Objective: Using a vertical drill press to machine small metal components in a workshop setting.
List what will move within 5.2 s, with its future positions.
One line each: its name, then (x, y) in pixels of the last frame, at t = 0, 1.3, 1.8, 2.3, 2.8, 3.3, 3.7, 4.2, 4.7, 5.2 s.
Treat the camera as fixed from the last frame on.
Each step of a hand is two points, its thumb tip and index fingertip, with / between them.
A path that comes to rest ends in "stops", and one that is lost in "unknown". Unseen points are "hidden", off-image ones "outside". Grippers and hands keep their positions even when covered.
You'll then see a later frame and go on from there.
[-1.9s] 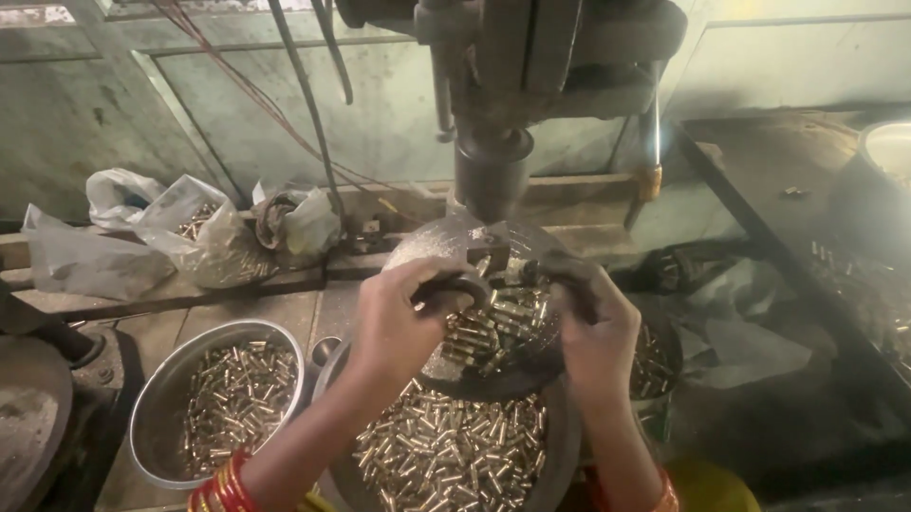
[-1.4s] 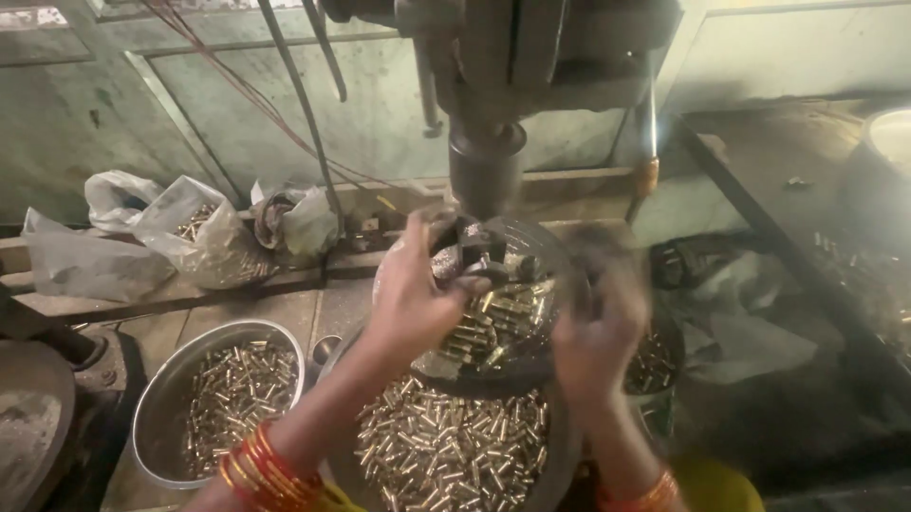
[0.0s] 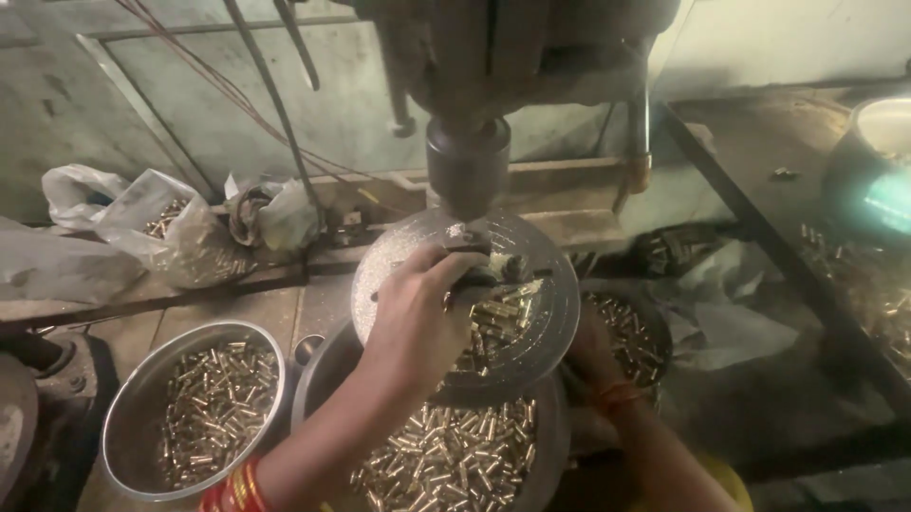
round steel holder tool: (473, 280) (494, 301) (485, 284) (489, 284) (483, 269) (470, 277) (472, 266) (433, 283) (478, 296) (409, 275)
small brass pin: hidden (534, 297) (497, 254) (494, 255) hidden hidden hidden hidden hidden hidden
small brass pin: hidden hidden hidden hidden hidden hidden hidden hidden (521, 289) (451, 268)
left hand: (470, 290)/(485, 259) (488, 310)/(504, 276) (473, 295)/(481, 286) (467, 291)/(471, 276) (447, 288)/(443, 200) (467, 276)/(427, 217) (464, 287)/(476, 246) (450, 298)/(462, 273) (474, 300)/(498, 278) (414, 283)/(418, 267)
right hand: (567, 316)/(565, 310) (544, 288)/(545, 276) (544, 291)/(538, 272) (548, 300)/(537, 283) (631, 114)/(657, 78) (587, 73)/(587, 59) (560, 315)/(566, 319) (576, 328)/(576, 316) (541, 297)/(545, 276) (480, 259)/(484, 239)

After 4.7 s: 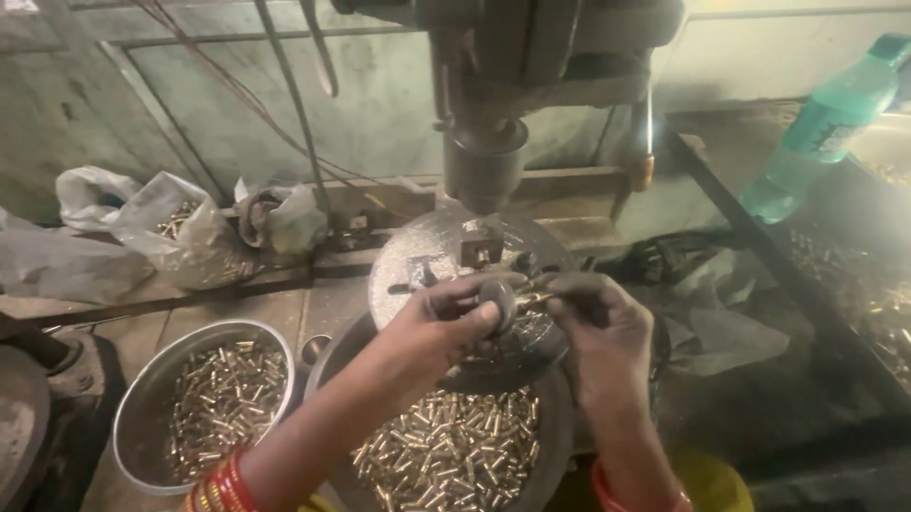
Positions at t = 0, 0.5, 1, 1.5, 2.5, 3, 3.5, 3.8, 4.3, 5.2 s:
round steel holder tool: (495, 304) (427, 284) (467, 286) (480, 274) (482, 276) (404, 320) (418, 335) (422, 336) (414, 350) (394, 388)
bunch of brass pins: (515, 338) (515, 338) (515, 338) (515, 338) (515, 338) (515, 338) (461, 340) (455, 336) (445, 347) (448, 437)
small brass pin: (534, 299) (469, 277) (478, 261) hidden hidden hidden hidden hidden hidden hidden
left hand: (492, 308)/(514, 287) (433, 291)/(436, 276) (462, 296)/(462, 276) (456, 281)/(439, 208) (474, 291)/(495, 269) (419, 330)/(427, 311) (429, 345)/(440, 324) (426, 350)/(442, 334) (416, 361)/(433, 347) (383, 387)/(418, 369)
right hand: (554, 306)/(558, 286) (496, 268)/(500, 249) (502, 301)/(510, 266) (585, 247)/(616, 223) (577, 270)/(576, 255) (508, 314)/(496, 282) (498, 315)/(483, 289) (478, 319)/(465, 288) (454, 344)/(441, 300) (466, 458)/(438, 449)

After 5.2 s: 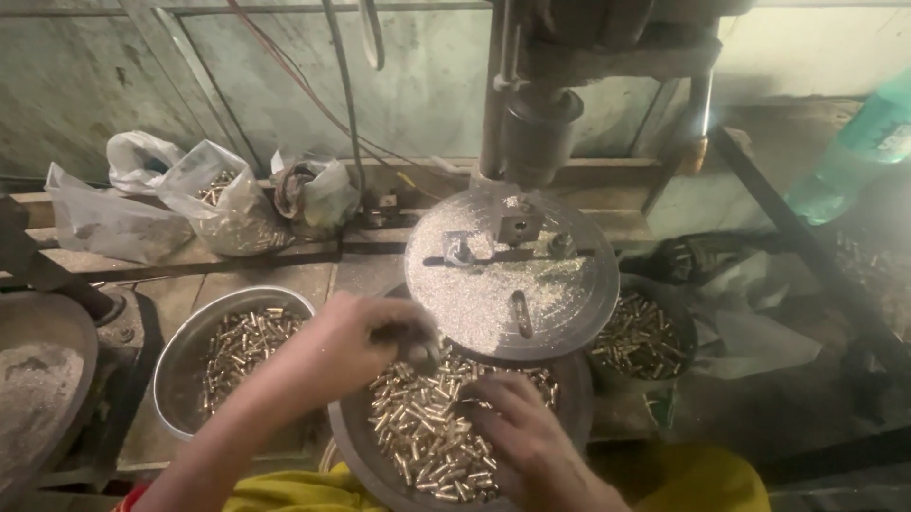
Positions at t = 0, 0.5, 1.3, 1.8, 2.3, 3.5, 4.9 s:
round steel holder tool: (416, 347) (410, 285) (437, 263) (463, 258) (451, 255) (505, 264) (520, 290)
left hand: (405, 346)/(440, 332) (417, 289)/(421, 268) (434, 270)/(452, 238) (468, 260)/(477, 231) (452, 248)/(453, 233) (512, 267)/(513, 240) (520, 290)/(531, 264)
right hand: (481, 424)/(454, 412) (442, 493)/(411, 471) (455, 480)/(430, 468) (425, 362)/(407, 347) (476, 357)/(478, 348) (605, 335)/(602, 327) (561, 283)/(561, 269)

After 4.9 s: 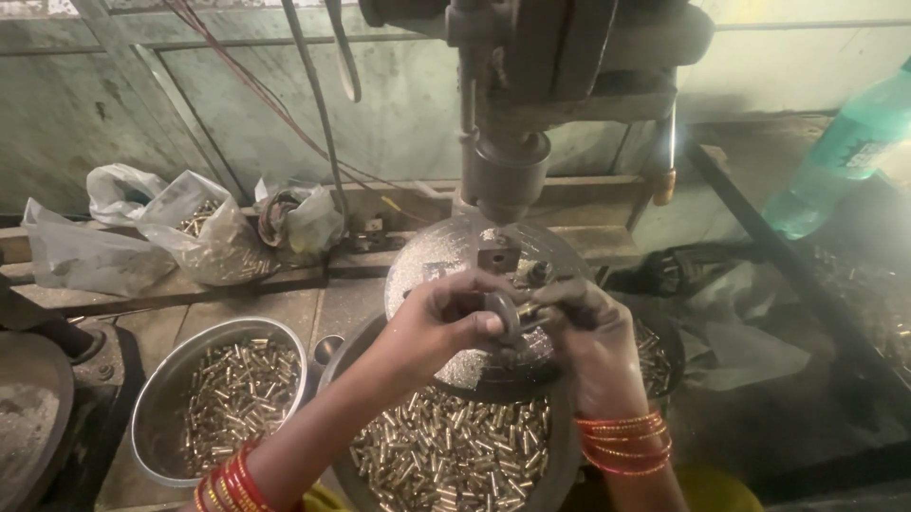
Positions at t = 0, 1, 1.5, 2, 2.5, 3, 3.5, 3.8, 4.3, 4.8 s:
round steel holder tool: (500, 319) (500, 279) (504, 288) (498, 283) (467, 296) (475, 289) (495, 287) (498, 276) (499, 278) (513, 278)
left hand: (499, 319)/(510, 291) (467, 294)/(464, 211) (484, 288)/(464, 235) (485, 297)/(505, 263) (470, 302)/(485, 275) (476, 301)/(487, 282) (486, 290)/(464, 228) (485, 284)/(459, 211) (493, 282)/(462, 226) (504, 297)/(516, 261)
right hand: (541, 309)/(541, 295) (656, 139)/(697, 91) (628, 136)/(630, 112) (575, 354)/(576, 347) (608, 282)/(610, 267) (528, 294)/(522, 263) (566, 281)/(573, 259) (628, 95)/(650, 54) (625, 110)/(619, 103) (605, 357)/(604, 351)

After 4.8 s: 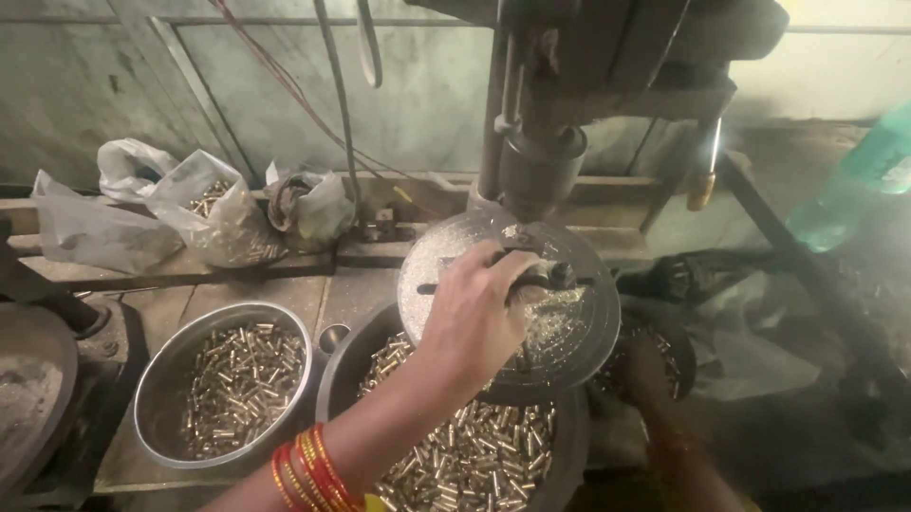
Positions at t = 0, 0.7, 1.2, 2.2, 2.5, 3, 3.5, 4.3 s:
round steel holder tool: (531, 277) (485, 285) (494, 278) (498, 290) (527, 286) (542, 278) (514, 280) (504, 280)
drill press feed lever with wooden grip: (705, 176) (705, 176) (705, 176) (705, 176) (705, 176) (705, 176) (705, 176) (711, 144)
small brass pin: hidden hidden (560, 275) (517, 265) hidden hidden hidden hidden
left hand: (521, 296)/(535, 260) (491, 290)/(497, 268) (491, 282)/(513, 257) (493, 299)/(504, 278) (501, 298)/(513, 277) (510, 287)/(532, 261) (494, 293)/(490, 197) (497, 285)/(478, 225)
right hand: (612, 360)/(612, 354) (646, 288)/(667, 250) (559, 282)/(567, 243) (587, 294)/(586, 266) (583, 303)/(576, 283) (600, 291)/(593, 276) (683, 241)/(743, 217) (660, 146)/(676, 129)

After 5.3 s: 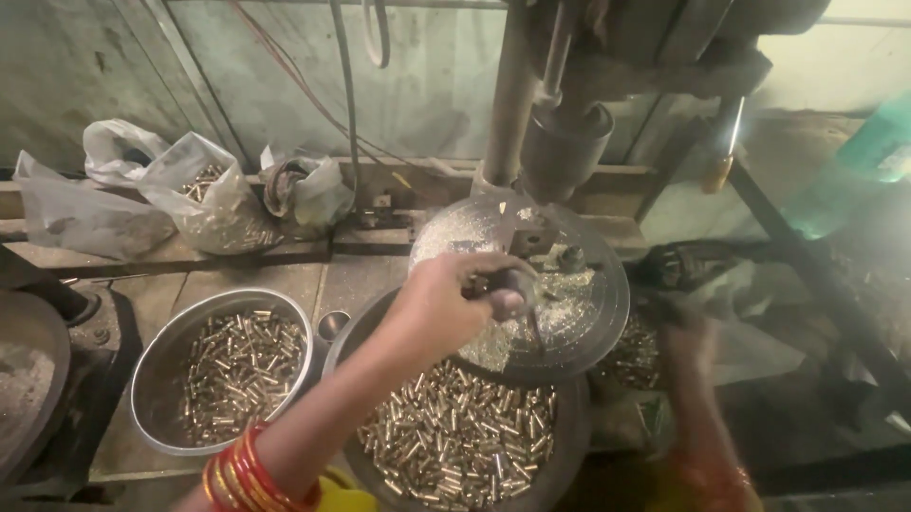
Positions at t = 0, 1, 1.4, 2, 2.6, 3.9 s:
round steel holder tool: (512, 289) (524, 279) (526, 284) (531, 307) (497, 280) (519, 268)
small brass pin: hidden (561, 266) (562, 280) (568, 294) (522, 258) hidden
left hand: (517, 308)/(534, 279) (522, 276)/(549, 264) (530, 286)/(542, 279) (531, 317)/(547, 290) (490, 295)/(514, 262) (507, 273)/(492, 208)
right hand: (656, 315)/(650, 302) (578, 284)/(575, 264) (577, 286)/(579, 262) (575, 296)/(584, 275) (570, 305)/(570, 283) (631, 85)/(648, 67)

